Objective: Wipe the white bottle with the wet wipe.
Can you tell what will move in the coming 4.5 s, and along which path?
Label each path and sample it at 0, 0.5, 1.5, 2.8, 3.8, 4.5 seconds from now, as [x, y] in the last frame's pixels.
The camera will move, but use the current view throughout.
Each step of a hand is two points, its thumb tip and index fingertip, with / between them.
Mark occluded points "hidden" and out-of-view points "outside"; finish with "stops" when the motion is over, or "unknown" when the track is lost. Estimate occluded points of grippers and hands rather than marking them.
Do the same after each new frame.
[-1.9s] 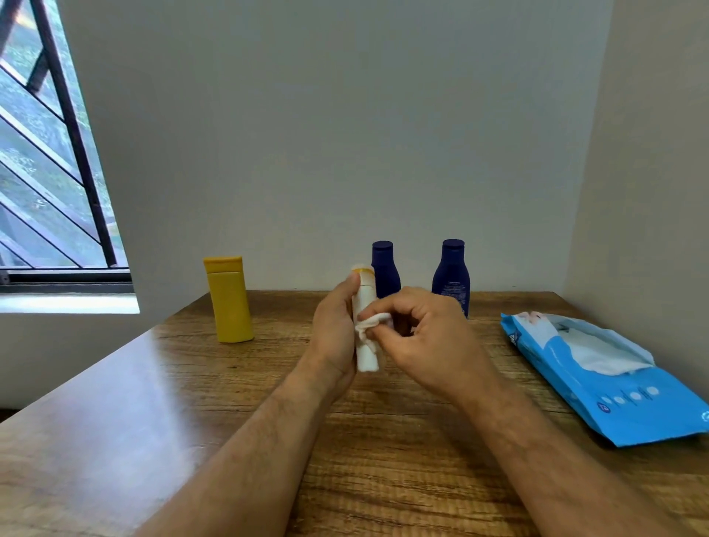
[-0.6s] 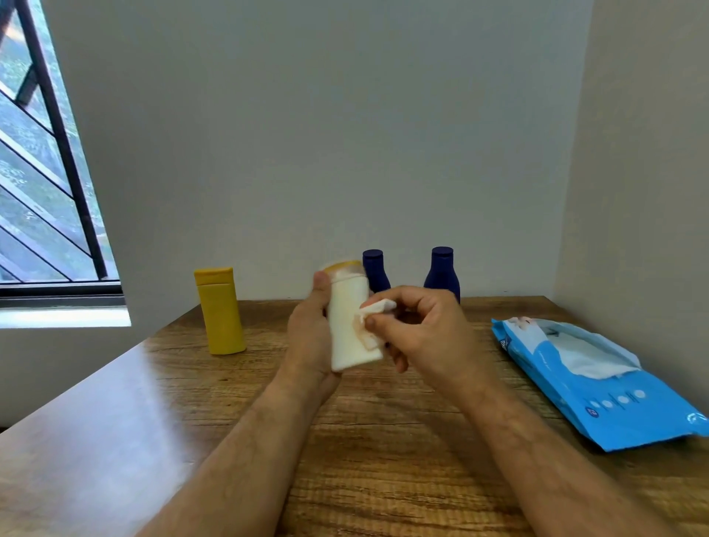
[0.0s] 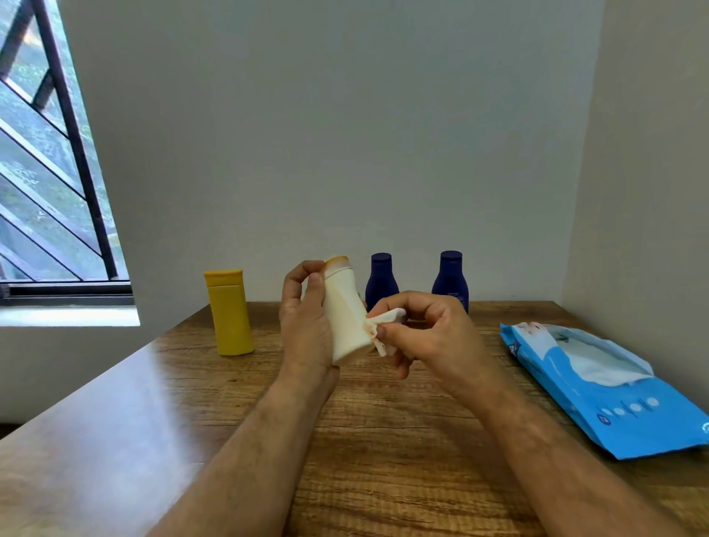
white bottle with orange-rimmed cap: [346, 310] [350, 306] [360, 309] [375, 304] [376, 302] [364, 308]
crumpled white wet wipe: [383, 326] [388, 310] [397, 298] [405, 299] [372, 323] [405, 301]
left hand: [320, 271]/[328, 261] [336, 282]/[344, 265] [342, 304]/[369, 277] [360, 286]/[369, 283] [362, 295]/[369, 277] [379, 318]/[325, 236]
right hand: [375, 327]/[370, 315] [379, 309]/[377, 297] [388, 300]/[385, 287] [397, 300]/[400, 284] [368, 330]/[368, 313] [399, 301]/[400, 291]

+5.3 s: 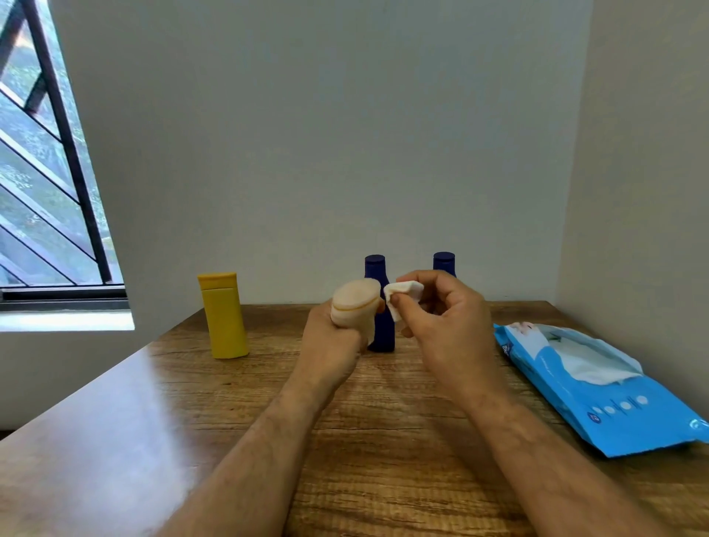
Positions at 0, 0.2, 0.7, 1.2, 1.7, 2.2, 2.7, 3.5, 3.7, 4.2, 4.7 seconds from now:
white bottle with orange-rimmed cap: [356, 310] [362, 312] [345, 304] [340, 311] [339, 313] [340, 316] [342, 318] [347, 304] [356, 317] [368, 330] [361, 319]
crumpled white wet wipe: [401, 295] [405, 290] [378, 320] [368, 321] [381, 309] [366, 307] [370, 312] [397, 295] [387, 303] [398, 304] [389, 317]
left hand: [364, 341]/[380, 307] [356, 335]/[380, 309] [353, 311]/[356, 290] [359, 309]/[352, 287] [349, 311]/[351, 284] [361, 309]/[361, 291] [353, 313]/[355, 295] [362, 326]/[348, 290] [355, 322]/[357, 290] [359, 286]/[398, 316] [348, 283]/[380, 295]
right hand: [393, 291]/[399, 277] [398, 287]/[402, 274] [369, 317]/[368, 303] [357, 325]/[361, 310] [371, 310]/[372, 298] [361, 308]/[360, 295] [363, 314]/[362, 299] [389, 289]/[389, 281] [378, 303]/[378, 291] [390, 297]/[390, 286] [378, 311]/[383, 303]

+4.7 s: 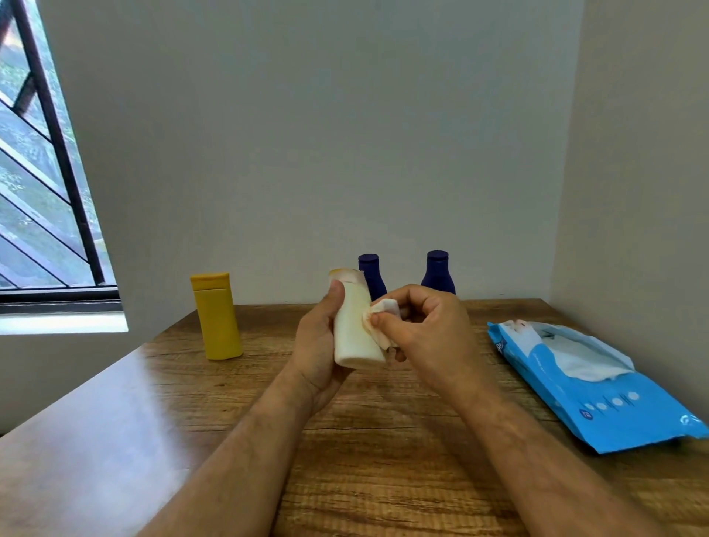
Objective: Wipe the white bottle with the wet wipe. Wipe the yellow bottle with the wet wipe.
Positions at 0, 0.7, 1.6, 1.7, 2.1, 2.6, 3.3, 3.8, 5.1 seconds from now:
white bottle with orange-rimmed cap: [353, 319] [305, 317] [316, 314] stops
yellow lotion bottle: [216, 317] [216, 317] [216, 317] [216, 317] [216, 317] [216, 317] [274, 271] [354, 305] [359, 333]
crumpled white wet wipe: [381, 317] [377, 328] [369, 334] [368, 334] [372, 334] [373, 335] [378, 324] [391, 301] [378, 310]
left hand: [340, 282]/[372, 294] [326, 319]/[285, 305] [339, 331]/[294, 316] [345, 334]/[293, 316] [302, 307]/[264, 297] [249, 310]/[172, 314] [312, 275]/[272, 268] [386, 319]/[372, 282] [343, 284]/[381, 309]
right hand: [370, 310]/[376, 302] [368, 320]/[373, 308] [361, 328]/[364, 315] [360, 329]/[363, 316] [363, 330]/[368, 319] [363, 330]/[366, 318] [369, 320]/[372, 305] [380, 300]/[384, 289] [371, 308]/[374, 298]

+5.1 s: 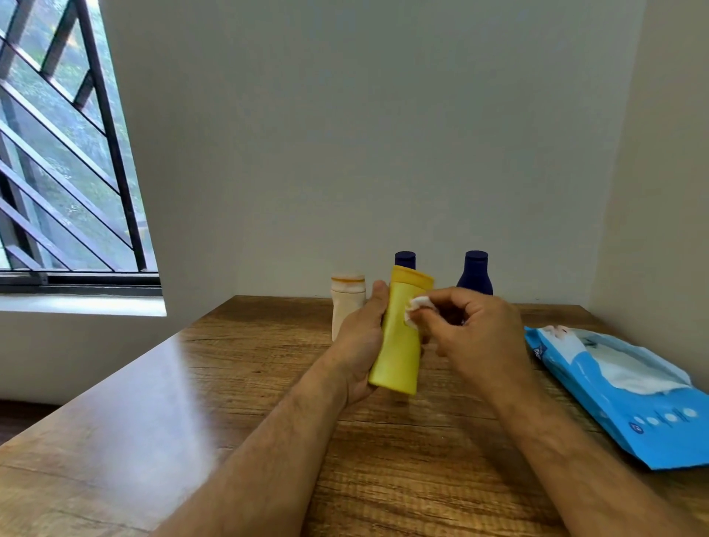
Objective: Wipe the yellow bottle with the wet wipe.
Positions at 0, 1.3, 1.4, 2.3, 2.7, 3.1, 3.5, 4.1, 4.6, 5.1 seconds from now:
yellow lotion bottle: [401, 330] [405, 341] [400, 332] [371, 309] [400, 326] [402, 335] [397, 328] [393, 318] [403, 332] [378, 311]
crumpled white wet wipe: [419, 308] [418, 303] [405, 322] [389, 343] [420, 310] [412, 313] [399, 336] [423, 312] [428, 293] [394, 337]
left hand: [383, 281]/[419, 307] [401, 290]/[435, 308] [389, 281]/[429, 306] [341, 268]/[386, 287] [383, 279]/[416, 301] [391, 283]/[422, 309] [386, 281]/[417, 303] [368, 275]/[402, 288] [395, 289]/[407, 286] [368, 279]/[379, 274]
right hand: [412, 306]/[415, 296] [414, 299]/[414, 287] [398, 320]/[393, 313] [386, 336]/[378, 327] [415, 305]/[414, 298] [411, 309]/[408, 299] [395, 330]/[389, 325] [419, 308]/[413, 301] [421, 290]/[423, 278] [381, 339]/[381, 326]

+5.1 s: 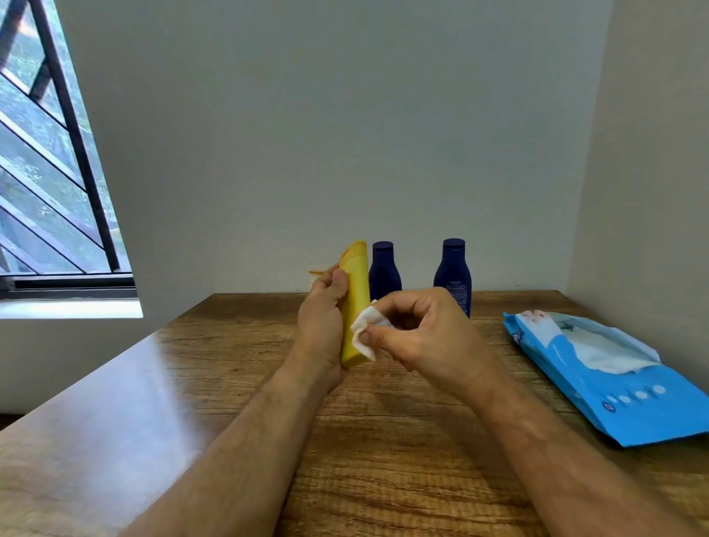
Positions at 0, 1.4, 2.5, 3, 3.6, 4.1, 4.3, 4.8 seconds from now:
yellow lotion bottle: [354, 302] [370, 304] [388, 323] [389, 322] [390, 321] [359, 299] [379, 316] [366, 306]
crumpled white wet wipe: [369, 328] [366, 344] [398, 292] [404, 288] [406, 285] [378, 328] [394, 290] [373, 323]
left hand: [344, 270]/[356, 264] [350, 266]/[393, 291] [371, 275]/[414, 298] [366, 277]/[411, 293] [369, 276]/[411, 292] [328, 265]/[370, 277] [357, 274]/[387, 290] [354, 271]/[386, 289]
right hand: [355, 330]/[355, 317] [353, 341]/[350, 330] [392, 292]/[391, 280] [396, 283]/[397, 270] [398, 279]/[398, 269] [366, 330]/[365, 316] [385, 288]/[387, 277] [367, 324]/[363, 316]

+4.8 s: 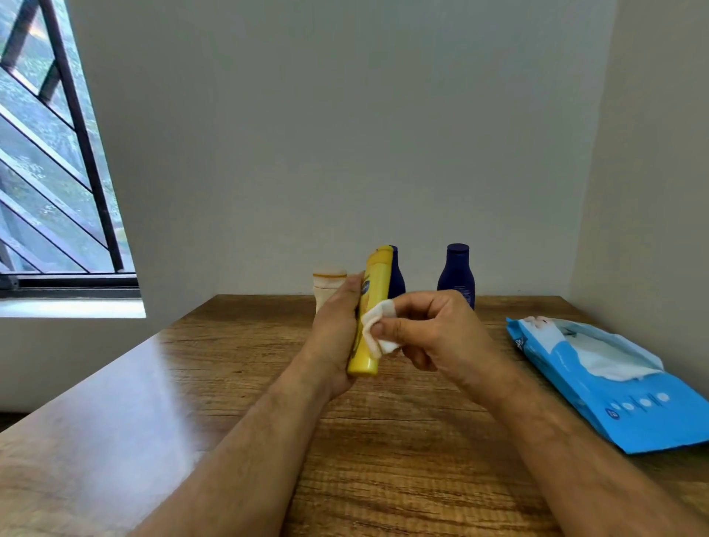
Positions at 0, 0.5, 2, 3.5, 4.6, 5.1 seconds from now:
yellow lotion bottle: [371, 310] [362, 305] [386, 317] [395, 328] [387, 310] [384, 324]
crumpled white wet wipe: [379, 327] [386, 321] [411, 294] [411, 279] [430, 280] [419, 289]
left hand: [359, 275]/[391, 293] [374, 258]/[390, 280] [404, 347]/[402, 311] [412, 309]/[397, 279] [391, 284]/[410, 276] [407, 289]/[415, 304]
right hand: [373, 328]/[369, 320] [377, 323]/[372, 316] [402, 288]/[406, 277] [408, 277]/[408, 270] [422, 268]/[421, 269] [415, 275]/[404, 282]

